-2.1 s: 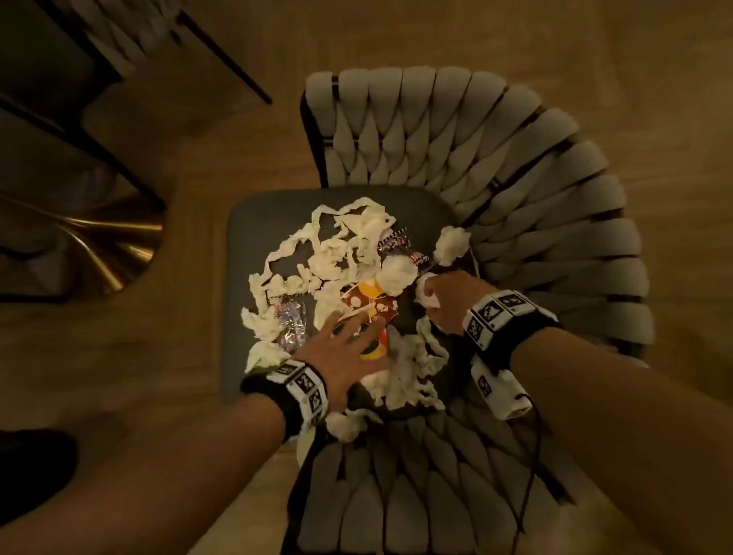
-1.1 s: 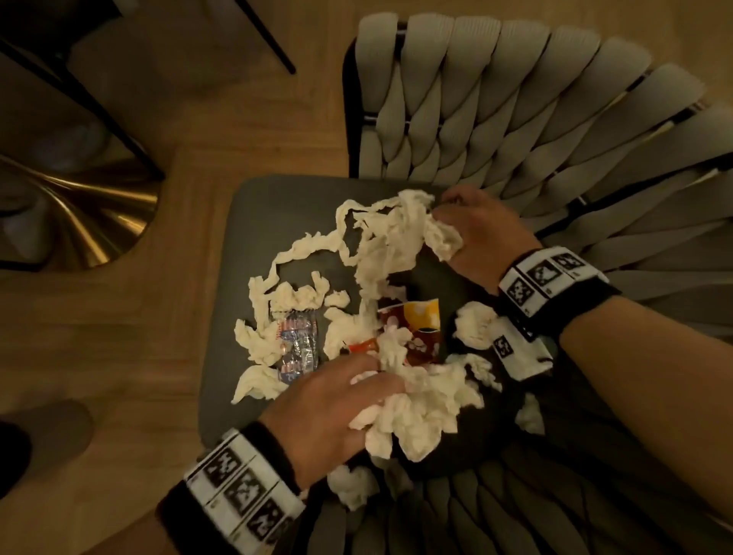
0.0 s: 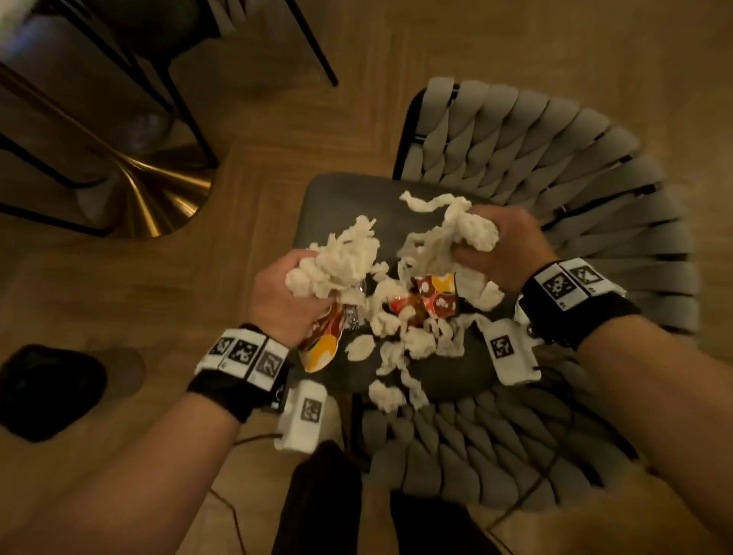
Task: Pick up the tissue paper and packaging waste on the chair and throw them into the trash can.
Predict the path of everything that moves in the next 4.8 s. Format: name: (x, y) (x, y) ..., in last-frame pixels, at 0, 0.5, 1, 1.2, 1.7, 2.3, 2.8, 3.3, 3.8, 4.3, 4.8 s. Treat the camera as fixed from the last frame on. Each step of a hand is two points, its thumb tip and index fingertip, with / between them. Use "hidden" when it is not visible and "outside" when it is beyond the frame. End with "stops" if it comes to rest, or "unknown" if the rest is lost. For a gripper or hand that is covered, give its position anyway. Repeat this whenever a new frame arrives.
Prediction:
tissue wad with red-yellow snack wrapper: (334, 280) outside outside outside outside outside hidden hidden hidden hidden hidden
bunch of twisted white tissues: (449, 235) (123, 481) outside outside outside outside outside outside hidden hidden hidden
left hand: (335, 297)/(327, 263) outside outside outside outside outside (4, 511)/outside outside outside (284, 386)/(296, 386) (354, 332)/(336, 282)
right hand: (450, 251)/(455, 236) (293, 360)/(301, 360) outside outside outside outside (3, 426)/(13, 398) outside (56, 513)/(85, 495) (461, 367)/(458, 368) (390, 332)/(401, 272)

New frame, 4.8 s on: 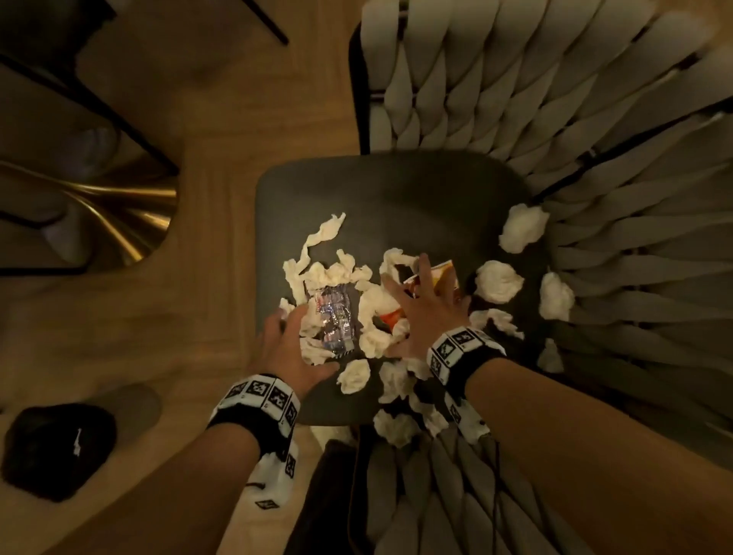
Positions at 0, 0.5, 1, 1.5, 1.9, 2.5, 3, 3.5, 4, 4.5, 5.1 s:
tissues with clear silvery wrapper: (333, 317) (361, 287) (369, 303) (404, 372) (413, 378) (366, 357) outside outside outside outside hidden
tissues with red-orange wrapper: (412, 295) (422, 291) (469, 281) (482, 245) (483, 223) (497, 252) (156, 379) outside (1, 461) outside (32, 471)
left hand: (338, 367)/(306, 306) (385, 334)/(376, 250) (383, 319)/(383, 301) (375, 420)/(398, 393) (388, 403)/(400, 383) (373, 373)/(368, 350) outside outside outside outside outside
right hand: (383, 355)/(387, 275) (431, 304)/(419, 278) (481, 302)/(479, 265) (482, 274)/(482, 244) (482, 243)/(487, 219) (493, 280)/(499, 254) (123, 458)/(143, 390) outside outside outside (19, 496)/(18, 463)

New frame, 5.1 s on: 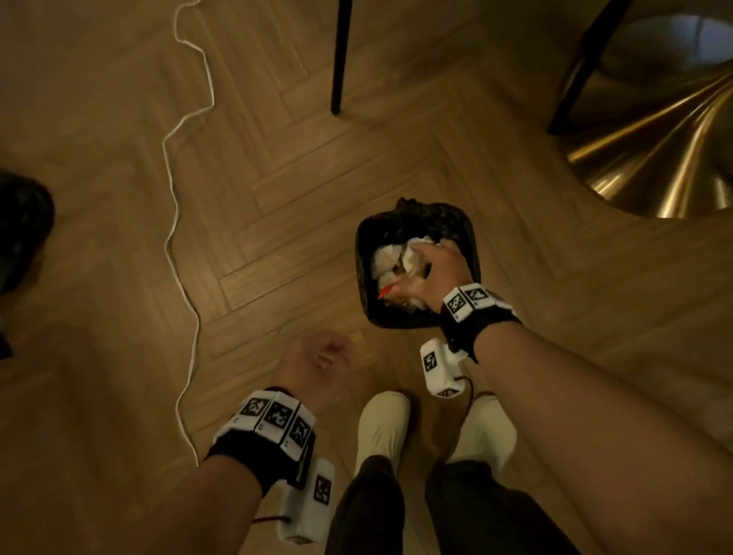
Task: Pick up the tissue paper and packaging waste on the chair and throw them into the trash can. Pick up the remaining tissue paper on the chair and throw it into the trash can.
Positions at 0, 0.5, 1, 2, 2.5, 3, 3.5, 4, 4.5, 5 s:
tissues with red-orange wrapper: (403, 272) (424, 279) stops
left hand: (343, 355)/(357, 354) (512, 538)/(519, 511) unknown
right hand: (393, 292)/(410, 251) outside unknown

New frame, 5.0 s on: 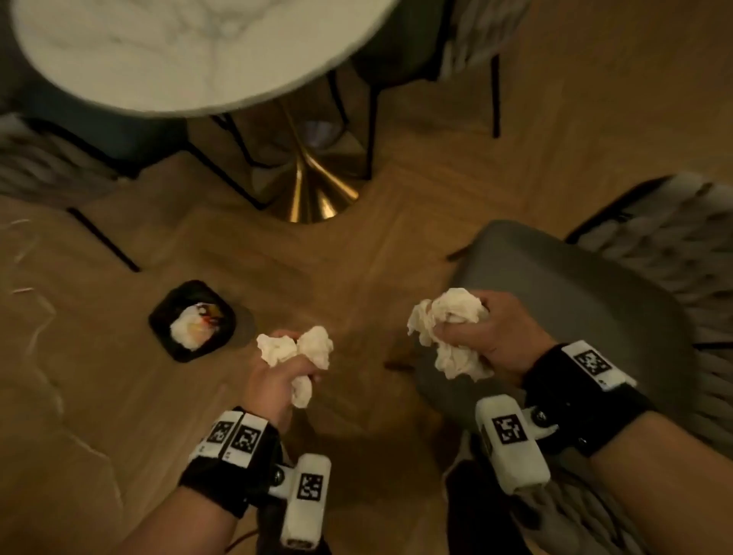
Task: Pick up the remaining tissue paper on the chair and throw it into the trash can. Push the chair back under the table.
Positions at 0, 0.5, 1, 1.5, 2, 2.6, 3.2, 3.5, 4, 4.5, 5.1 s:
small crumpled white tissue wads: (297, 355) outside (129, 308) (94, 317) hidden hidden hidden hidden hidden hidden hidden
clump of white tissue strips: (450, 328) (197, 315) (217, 313) (149, 291) (184, 323) stops
grey woven-back chair: (613, 343) (613, 343) (613, 343) (613, 343) (613, 343) (613, 343) (613, 343) (613, 343) (613, 343) (613, 343) (583, 372)
left hand: (325, 368)/(312, 342) (84, 349)/(86, 338) (184, 326)/(168, 313) (150, 420)/(155, 418) (151, 423)/(147, 412) (27, 390)/(39, 384) (290, 531)/(301, 542) outside outside outside outside
right hand: (435, 331)/(436, 315) (150, 317)/(147, 302) (184, 315)/(177, 304) (113, 296)/(110, 284) (162, 314)/(175, 306) (179, 372)/(193, 371) outside outside outside outside outside

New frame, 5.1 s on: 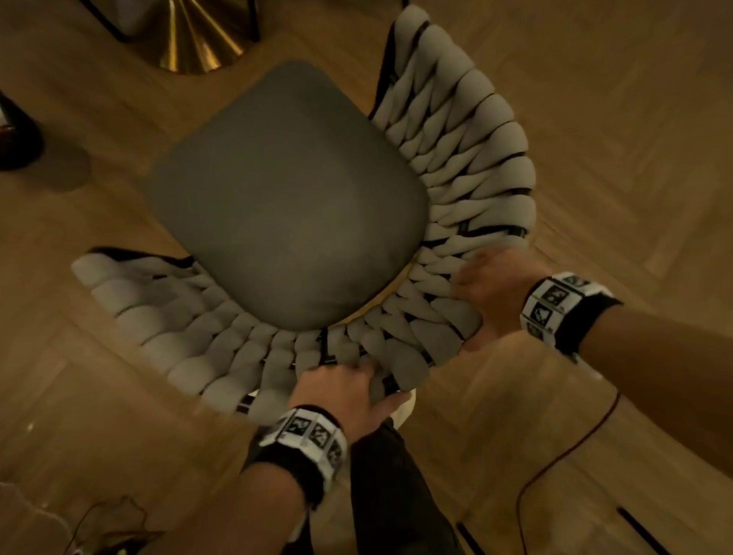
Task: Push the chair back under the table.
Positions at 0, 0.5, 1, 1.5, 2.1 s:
grey woven-back chair: (326, 229) (233, 219) (201, 190) (164, 123) (138, 47)
left hand: (417, 396)/(383, 369) (167, 401)/(163, 359) (64, 335)/(76, 308) outside/(15, 175) outside
right hand: (455, 352)/(455, 297) (188, 396)/(243, 340) (119, 326)/(217, 299) (35, 174)/(131, 171) outside/(94, 68)

